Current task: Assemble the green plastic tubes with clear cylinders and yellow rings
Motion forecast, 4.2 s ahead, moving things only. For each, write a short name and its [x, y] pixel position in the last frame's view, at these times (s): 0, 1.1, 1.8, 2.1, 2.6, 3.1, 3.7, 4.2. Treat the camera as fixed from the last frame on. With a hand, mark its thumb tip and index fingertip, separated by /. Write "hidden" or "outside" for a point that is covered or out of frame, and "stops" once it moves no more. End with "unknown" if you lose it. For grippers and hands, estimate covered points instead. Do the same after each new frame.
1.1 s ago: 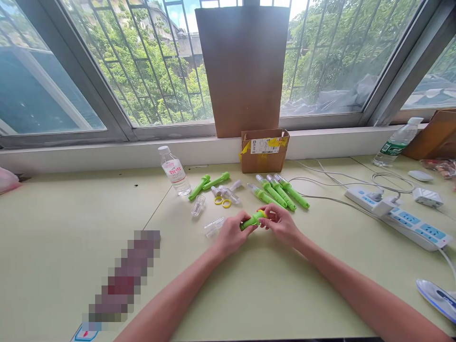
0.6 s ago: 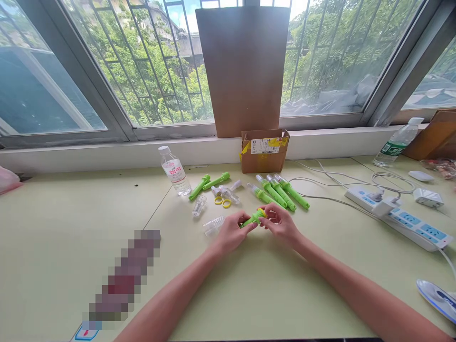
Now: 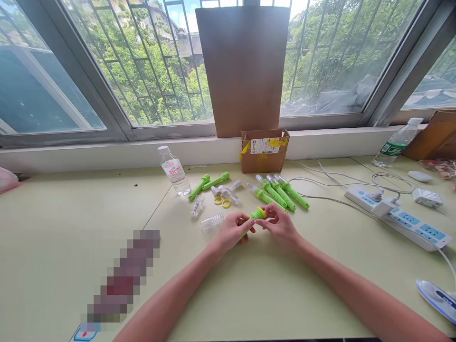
left hand: [257, 220]/[253, 225] [253, 219]/[251, 223] [249, 216]/[252, 227] [253, 221]/[245, 222] [250, 217]/[247, 225] [247, 215]/[248, 228] [252, 221]/[247, 225] [250, 219]/[247, 227]

